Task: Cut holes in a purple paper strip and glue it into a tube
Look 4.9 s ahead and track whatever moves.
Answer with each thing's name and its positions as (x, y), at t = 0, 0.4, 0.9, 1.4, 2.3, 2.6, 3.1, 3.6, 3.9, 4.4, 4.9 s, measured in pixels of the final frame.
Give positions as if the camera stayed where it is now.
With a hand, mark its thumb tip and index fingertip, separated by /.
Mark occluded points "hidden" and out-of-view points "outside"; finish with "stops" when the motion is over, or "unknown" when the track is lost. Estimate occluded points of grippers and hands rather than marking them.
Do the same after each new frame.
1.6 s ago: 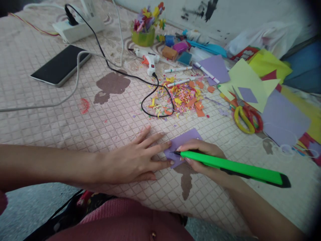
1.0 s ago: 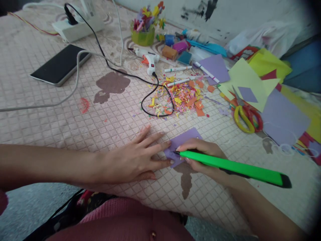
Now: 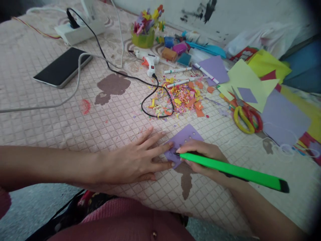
purple paper strip with holes: (183, 143) (182, 142) (180, 140) (181, 141) (180, 141) (180, 141) (178, 140) (176, 139) (176, 139) (173, 139) (174, 139)
green craft knife: (232, 170) (229, 166) (229, 165) stops
left hand: (154, 177)/(173, 167) (156, 179)/(174, 166) (155, 182)/(175, 165) (156, 183)/(174, 166) (155, 183)/(174, 166) (155, 183)/(174, 165) (156, 184)/(172, 165) (155, 183)/(173, 164) (155, 182)/(172, 164) (156, 183)/(173, 164) (157, 182)/(174, 159)

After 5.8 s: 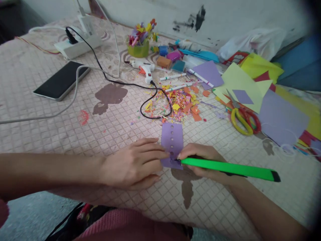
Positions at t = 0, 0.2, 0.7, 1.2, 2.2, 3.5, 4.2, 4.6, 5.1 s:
purple paper strip with holes: (172, 145) (172, 146) (172, 146) (171, 145) (166, 144) (165, 144) (162, 145) stops
left hand: (161, 179)/(163, 171) (157, 204)/(171, 173) (155, 196)/(173, 169) (155, 197)/(173, 170) (153, 196)/(173, 170) (153, 193)/(172, 171) (153, 194)/(173, 168) (153, 192)/(173, 169) (152, 191)/(172, 168)

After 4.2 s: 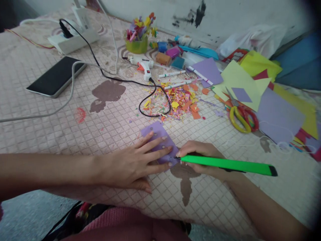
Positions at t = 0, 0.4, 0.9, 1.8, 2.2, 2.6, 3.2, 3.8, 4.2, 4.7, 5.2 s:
purple paper strip with holes: (160, 143) (160, 143) (160, 143) (159, 144) (156, 148) (156, 148) (155, 152) (154, 154) (153, 155) (153, 158) (152, 161)

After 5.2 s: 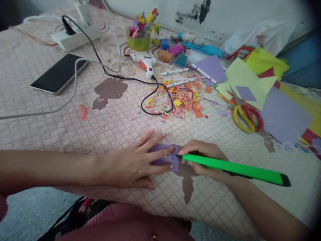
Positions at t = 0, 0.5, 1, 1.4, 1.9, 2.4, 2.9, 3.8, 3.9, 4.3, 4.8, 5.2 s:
purple paper strip with holes: (154, 159) (154, 161) (156, 163) (155, 167) (157, 171) (158, 175) (158, 177) (158, 179) (159, 180) (162, 182) (166, 185) (167, 184)
green craft knife: (233, 168) (234, 169) (236, 173) (237, 175) (237, 178) (238, 181) (239, 182) (240, 187) (239, 184) stops
left hand: (152, 185)/(173, 167) (153, 176)/(173, 170) (153, 182)/(174, 170) (153, 176)/(174, 170) (154, 177)/(173, 171) (154, 182)/(173, 170) (153, 181)/(172, 170) (155, 186)/(172, 170) (156, 187)/(172, 170) (153, 180)/(170, 168) (157, 187)/(172, 170) (156, 185)/(171, 170)

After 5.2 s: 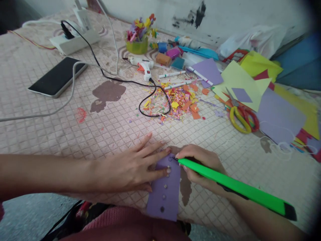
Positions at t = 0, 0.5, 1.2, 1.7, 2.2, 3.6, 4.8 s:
purple paper strip with holes: (165, 186) (168, 186) (170, 186) (172, 187) (174, 187) (182, 184) (184, 181)
left hand: (154, 188)/(169, 172) (157, 192)/(168, 171) (158, 191)/(170, 170) (157, 192)/(171, 170) (152, 189)/(169, 173) (152, 189)/(171, 172) (160, 214)/(172, 190)

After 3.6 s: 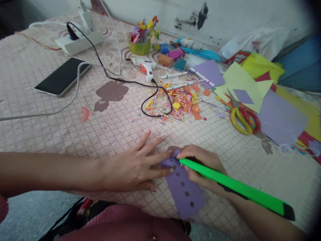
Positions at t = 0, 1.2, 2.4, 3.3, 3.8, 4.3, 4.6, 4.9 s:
purple paper strip with holes: (183, 183) (185, 180) (186, 181) (187, 179) (188, 179) (189, 174) stops
green craft knife: (234, 186) (234, 179) (233, 182) (232, 181) (233, 183) stops
left hand: (154, 188)/(172, 172) (161, 213)/(173, 189) (170, 167)/(178, 156) (170, 168)/(177, 156) (167, 166)/(176, 154) (170, 168)/(178, 155) (168, 165)/(177, 154) (168, 166)/(175, 155)

